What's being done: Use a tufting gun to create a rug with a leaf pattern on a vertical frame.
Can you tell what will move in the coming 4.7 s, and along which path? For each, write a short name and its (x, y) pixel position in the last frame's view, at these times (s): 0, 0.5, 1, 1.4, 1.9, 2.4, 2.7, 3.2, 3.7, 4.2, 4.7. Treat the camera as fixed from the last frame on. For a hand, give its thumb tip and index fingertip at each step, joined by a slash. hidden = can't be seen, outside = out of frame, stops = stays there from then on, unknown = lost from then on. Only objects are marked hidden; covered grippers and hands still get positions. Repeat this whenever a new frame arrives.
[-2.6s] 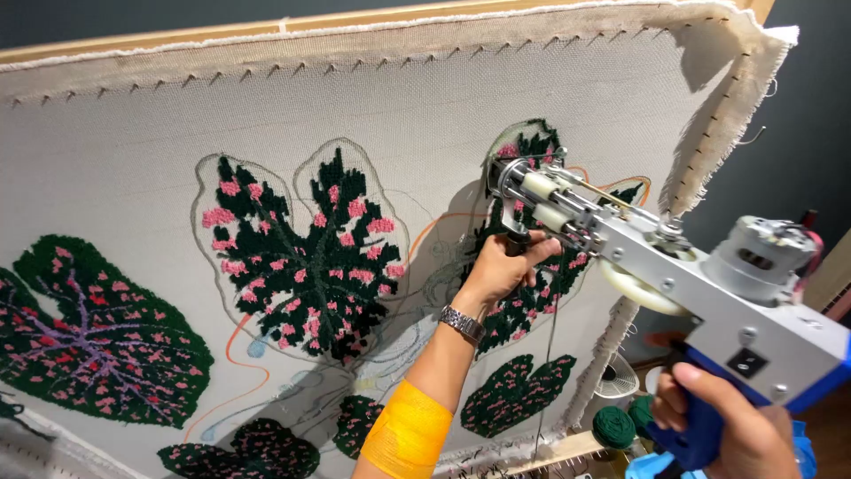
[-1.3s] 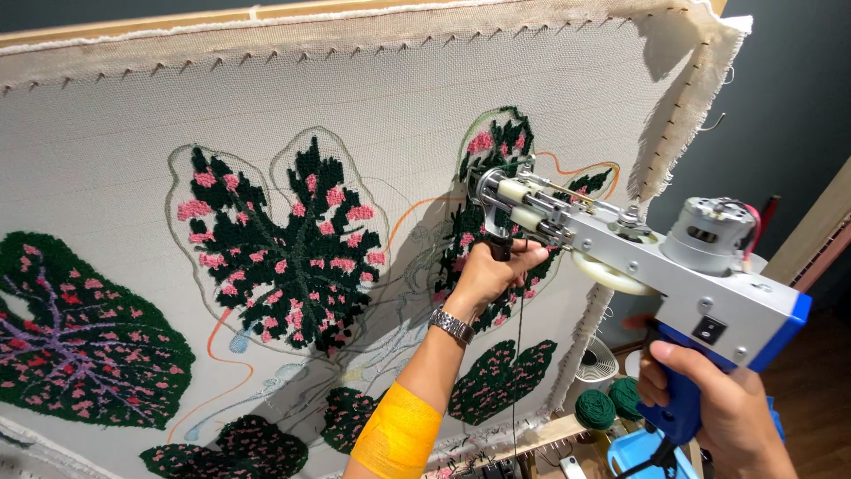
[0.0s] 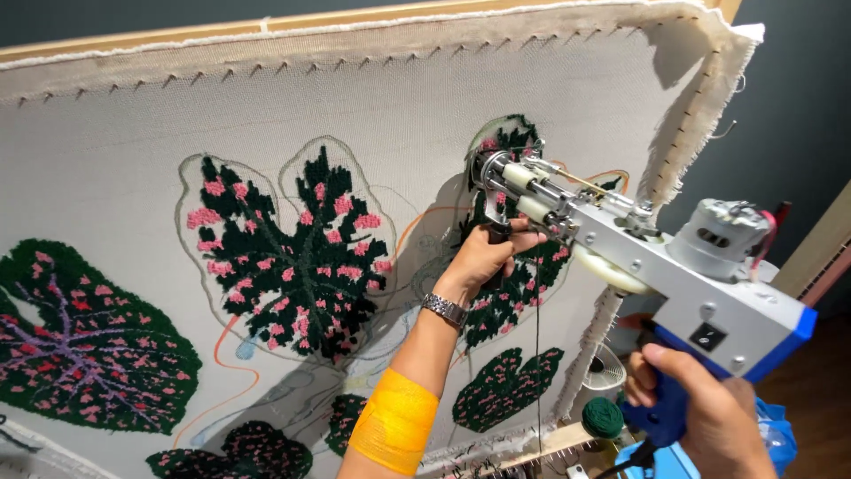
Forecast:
silver and blue tufting gun: (665, 279) (736, 306) (698, 302) (643, 290) (603, 294) (620, 280) (631, 283) (736, 308) (768, 320) (757, 320) (737, 325)
left hand: (531, 238)/(531, 226) (575, 274)/(568, 271) (560, 281)/(555, 281) (538, 257)/(536, 252) (517, 247)/(512, 244) (521, 232)/(518, 236) (527, 234)/(523, 228) (576, 258)/(578, 258) (503, 202)/(474, 173) (479, 186)/(474, 183) (472, 192)/(472, 182)
right hand: (657, 349)/(638, 342) (740, 395)/(701, 358) (697, 380)/(674, 365) (636, 362)/(614, 339) (591, 356)/(579, 346) (603, 343)/(587, 336) (615, 347)/(595, 340) (740, 404)/(686, 358) (772, 418)/(714, 374) (766, 417)/(710, 374) (744, 413)/(693, 378)

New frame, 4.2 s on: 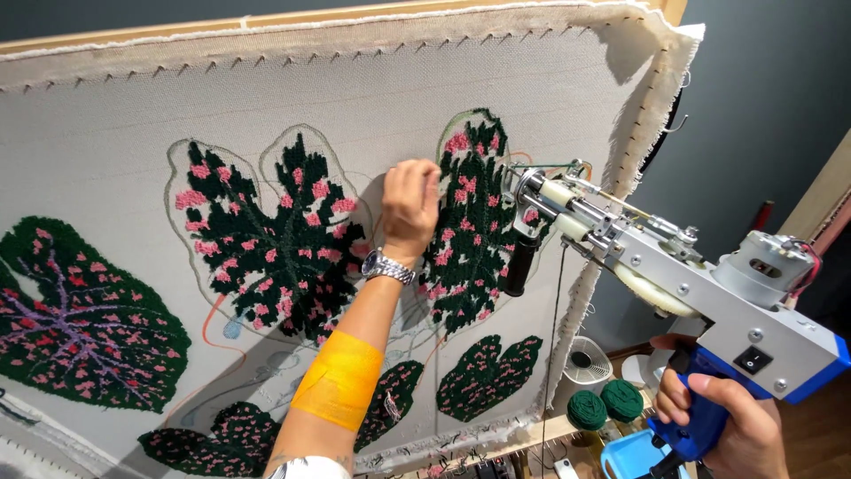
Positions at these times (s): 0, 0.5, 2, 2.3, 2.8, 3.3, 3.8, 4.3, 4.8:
silver and blue tufting gun: (697, 293) (676, 296) (662, 298) (660, 298) (650, 300) (644, 302) (618, 298) (604, 295) (597, 293)
left hand: (442, 172)/(438, 170) (438, 180)/(437, 170) (442, 174)/(434, 173) (436, 184)/(431, 179) (435, 180)/(431, 178) (448, 260)/(442, 262) (501, 288)/(499, 269) (492, 273)/(491, 277) (492, 277)/(491, 275)
right hand: (701, 380)/(659, 345) (679, 375)/(641, 349) (666, 376)/(640, 361) (665, 378)/(638, 354) (656, 378)/(631, 360) (651, 378)/(632, 357) (626, 375)/(604, 355) (609, 369)/(594, 353) (597, 365)/(579, 347)

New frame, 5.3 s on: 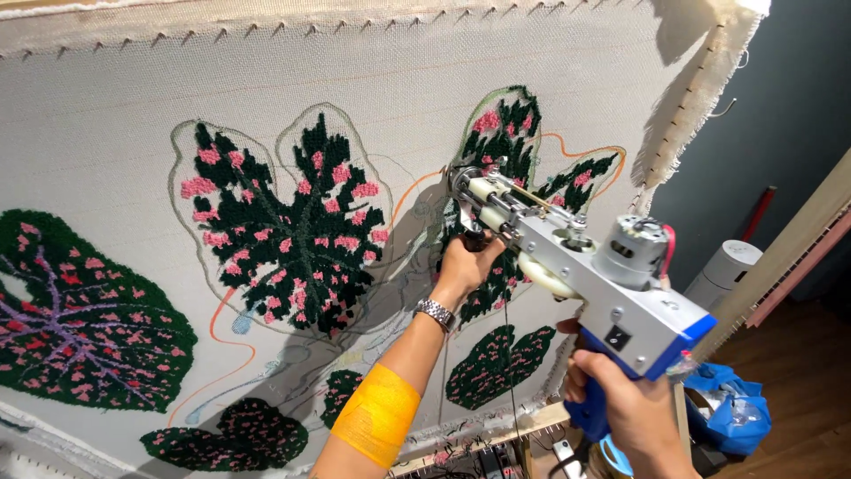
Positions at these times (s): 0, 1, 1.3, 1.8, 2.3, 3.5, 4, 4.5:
silver and blue tufting gun: (594, 289) (575, 275) (579, 274) (577, 275) (592, 268) (725, 278) (681, 281) (615, 268)
left hand: (503, 241)/(496, 247) (478, 225)/(474, 228) (483, 227)/(478, 226) (479, 234)/(491, 220) (490, 204)/(484, 215) (569, 235)/(573, 238) (546, 248)/(548, 255) (516, 230)/(513, 235)
right hand: (582, 354)/(570, 335) (545, 335)/(531, 325) (555, 337)/(534, 320) (551, 335)/(541, 325) (569, 328)/(557, 318) (729, 375)/(678, 343) (687, 366)/(651, 347) (603, 342)/(585, 326)

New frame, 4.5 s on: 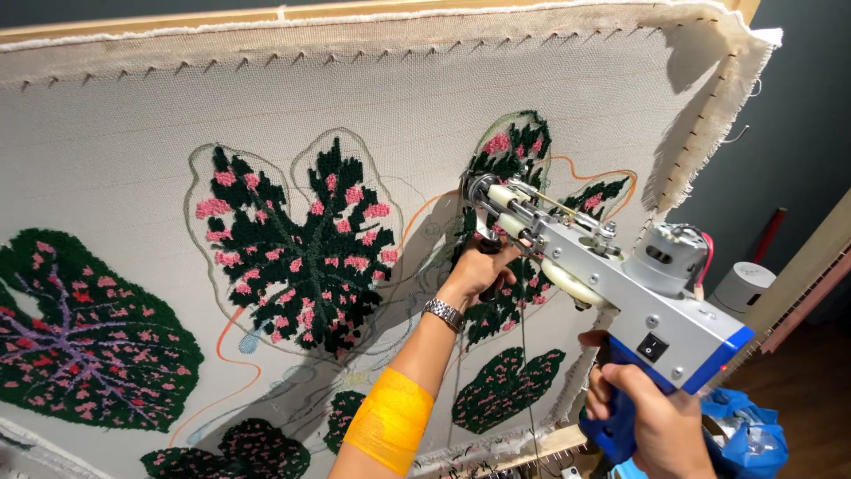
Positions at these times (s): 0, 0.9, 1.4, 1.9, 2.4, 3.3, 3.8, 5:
silver and blue tufting gun: (621, 293) (618, 277) (675, 280) (744, 297) (701, 314) (597, 301) (594, 292) (759, 345)
left hand: (521, 251)/(517, 255) (515, 224)/(519, 233) (545, 238)/(546, 237) (581, 251)/(586, 257) (561, 276)/(563, 286) (507, 250)/(505, 270) (499, 246)/(494, 267) (528, 237)/(501, 203)
right hand: (610, 369)/(592, 352) (604, 353)/(583, 336) (675, 367)/(653, 341) (750, 403)/(702, 360) (714, 405)/(681, 379) (585, 373)/(573, 351) (573, 362)/(562, 344) (760, 452)/(701, 397)

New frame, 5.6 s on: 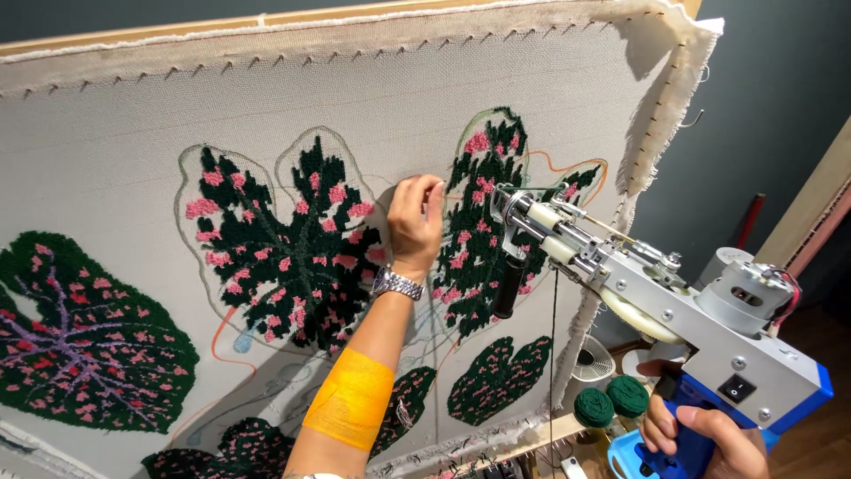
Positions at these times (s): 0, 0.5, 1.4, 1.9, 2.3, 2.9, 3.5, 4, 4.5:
silver and blue tufting gun: (687, 322) (673, 318) (675, 330) (678, 346) (687, 328) (689, 277) (660, 266) (589, 263) (596, 259)
left hand: (440, 185)/(438, 182) (458, 193)/(450, 180) (519, 308)/(511, 274) (535, 307)/(533, 306) (538, 297)/(533, 305) (542, 251)/(537, 253) (533, 242)/(530, 247) (503, 215)/(496, 217) (507, 207)/(504, 216)
right hand: (694, 412)/(658, 374) (677, 404)/(655, 367) (694, 422)/(656, 383) (697, 431)/(662, 395) (707, 424)/(669, 380) (698, 374)/(656, 337) (662, 355)/(621, 321) (577, 328)/(567, 303) (588, 327)/(570, 306)

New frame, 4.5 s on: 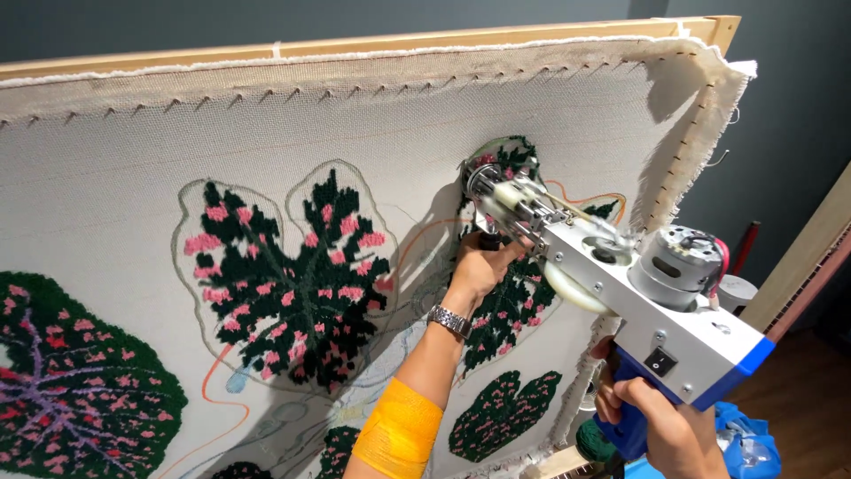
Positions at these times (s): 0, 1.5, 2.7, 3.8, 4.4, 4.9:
silver and blue tufting gun: (628, 303) (730, 318) (642, 298) (776, 337) (756, 338) (731, 323)
left hand: (526, 241)/(521, 248) (573, 303)/(570, 308) (539, 245)/(531, 254) (534, 243)/(508, 224) (535, 266)/(516, 277) (580, 289)/(566, 276)
right hand: (627, 384)/(602, 356) (749, 426)/(698, 383) (648, 382)/(624, 358) (808, 452)/(752, 403) (785, 451)/(720, 396) (754, 427)/(709, 383)

